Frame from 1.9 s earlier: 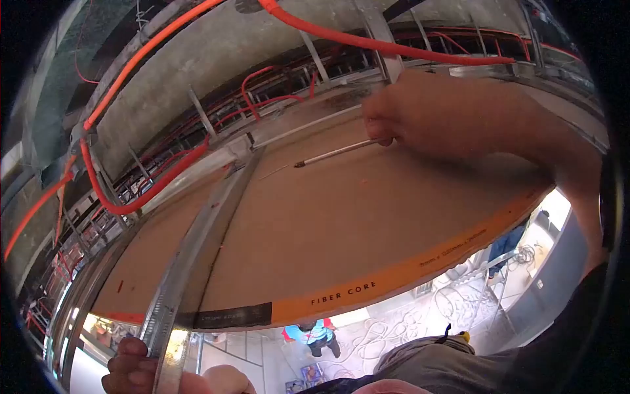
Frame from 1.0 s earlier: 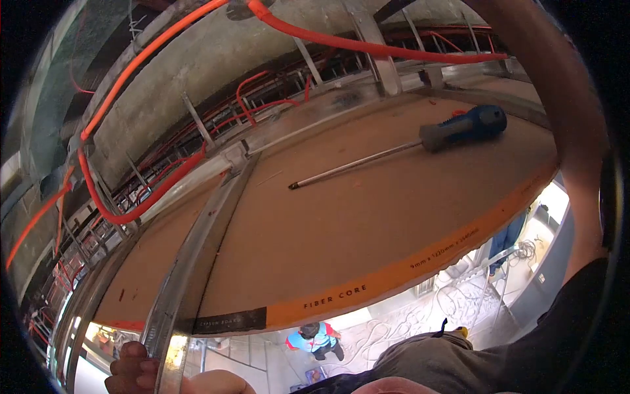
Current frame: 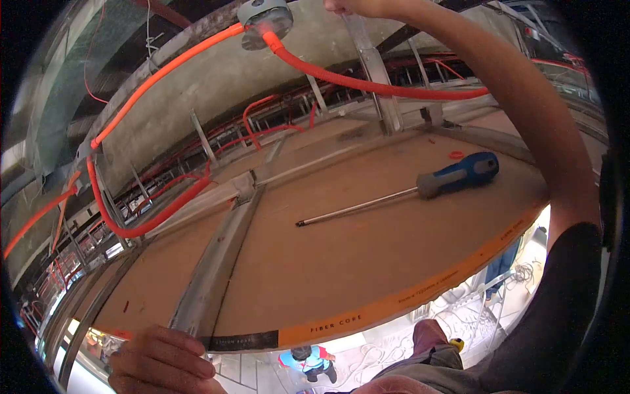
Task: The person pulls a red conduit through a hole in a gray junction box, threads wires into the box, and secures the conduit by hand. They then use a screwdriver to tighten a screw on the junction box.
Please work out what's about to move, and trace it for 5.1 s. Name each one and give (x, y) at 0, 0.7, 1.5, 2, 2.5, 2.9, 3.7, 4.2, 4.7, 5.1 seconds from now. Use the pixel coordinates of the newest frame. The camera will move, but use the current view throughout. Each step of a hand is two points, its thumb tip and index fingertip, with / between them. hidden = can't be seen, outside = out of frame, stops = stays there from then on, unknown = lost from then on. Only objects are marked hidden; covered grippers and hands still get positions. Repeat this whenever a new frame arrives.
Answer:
left hand: outside outside outside outside (88, 348)/(108, 354) outside (357, 68)/(345, 59) (310, 43)/(290, 57) (269, 51)/(246, 54) (250, 45)/(239, 48)
right hand: (328, 3)/(335, 5) (333, 19)/(335, 24) (333, 18)/(334, 25) (340, 10)/(337, 18) (354, 11)/(348, 20) (353, 7)/(345, 14) (348, 5)/(342, 16) (346, 11)/(340, 21) (362, 72)/(355, 71) (376, 146)/(369, 154)

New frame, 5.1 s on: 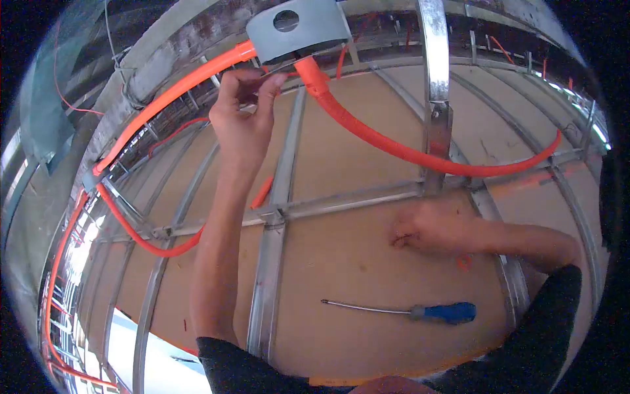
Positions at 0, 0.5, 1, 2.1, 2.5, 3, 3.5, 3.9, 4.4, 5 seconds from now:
round gray junction box cover: (297, 61) (296, 59) (300, 57) (306, 52) (308, 49) (309, 53) (304, 57) (301, 58) (299, 65) (300, 67)
red flexible conduit with connector: (418, 158) (411, 167) (403, 159) (407, 152) (410, 149) (413, 156) (407, 156) (406, 162) (407, 161) (404, 157)
small metal screw: (396, 242) (390, 235) (408, 116) (336, 49) (337, 48) (338, 51) (330, 54) (329, 57) (329, 59) (327, 63)
left hand: (279, 78)/(261, 80) (267, 76)/(257, 84) (261, 84)/(259, 81) (253, 81)/(256, 78) (263, 76)/(264, 75) (256, 78)/(269, 67) (286, 51)/(269, 48) (311, 56)/(267, 55) (299, 53)/(268, 57) (298, 70)/(275, 54)
right hand: (406, 244)/(397, 241) (402, 237)/(391, 234) (405, 124)/(391, 132) (330, 55)/(335, 60) (331, 55)/(340, 62) (336, 58)/(343, 61) (333, 59)/(336, 58) (322, 72)/(323, 74) (317, 71)/(319, 74) (321, 67)/(328, 62)

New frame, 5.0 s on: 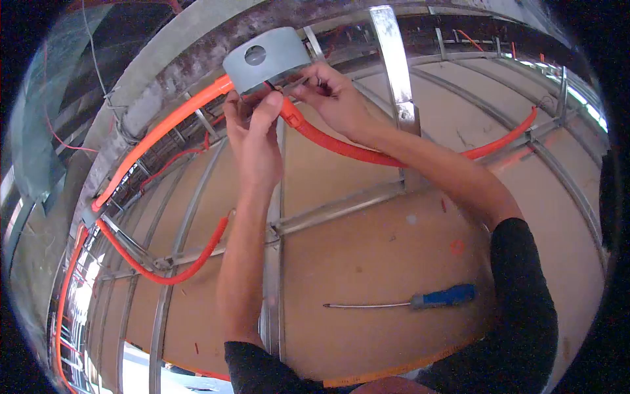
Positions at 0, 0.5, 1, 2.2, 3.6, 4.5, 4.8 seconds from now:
round gray junction box cover: (274, 93) (281, 100) stops
red flexible conduit with connector: (379, 159) (384, 161) (387, 165) (374, 170) stops
small metal screw: (298, 85) (313, 73) (313, 73) (302, 77) stops
left hand: (272, 96)/(251, 83) (276, 107)/(260, 92) (282, 112)/(259, 92) stops
right hand: (293, 89)/(299, 83) (321, 75)/(311, 71) (320, 77)/(323, 62) (307, 77)/(310, 59) stops

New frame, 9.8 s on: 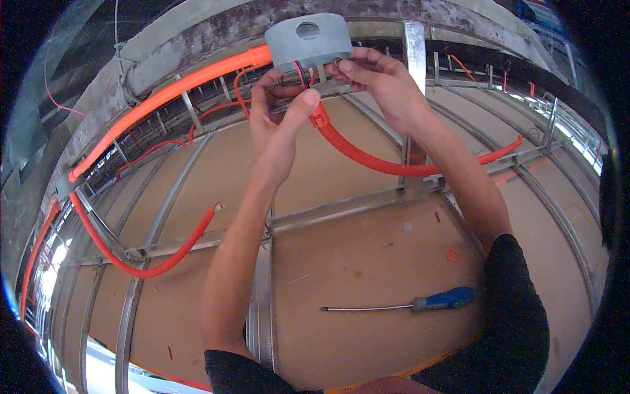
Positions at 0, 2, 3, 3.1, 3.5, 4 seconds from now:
round gray junction box cover: (314, 91) hidden (308, 85) (308, 83) (311, 79) (316, 77)
red flexible conduit with connector: (396, 169) (399, 171) (405, 174) (406, 174) (406, 171) (365, 135)
small metal screw: (389, 243) (389, 243) (388, 247) (388, 247) (381, 210) (366, 145)
left hand: (313, 93)/(282, 74) (330, 95)/(331, 96) (304, 85)/(285, 74) (301, 83)/(286, 72) (296, 76)/(292, 72) (304, 78)/(303, 75)
right hand: (341, 66)/(338, 57) (366, 76)/(368, 70) (393, 252)/(390, 245) (394, 252)/(392, 243) (392, 213)/(388, 206) (375, 151)/(368, 147)

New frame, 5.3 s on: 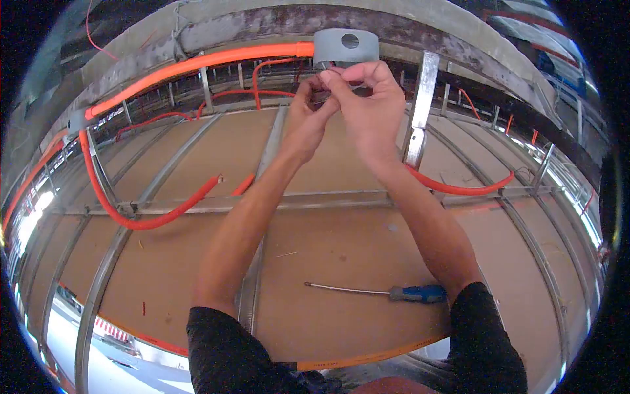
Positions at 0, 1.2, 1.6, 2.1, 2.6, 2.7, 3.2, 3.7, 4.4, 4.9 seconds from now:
left hand: (341, 94)/(330, 79) (333, 93)/(328, 78) (320, 74)/(327, 67) (319, 73)/(325, 67) (317, 72)/(323, 68) (317, 73)/(323, 69) (316, 72)/(325, 69) stops

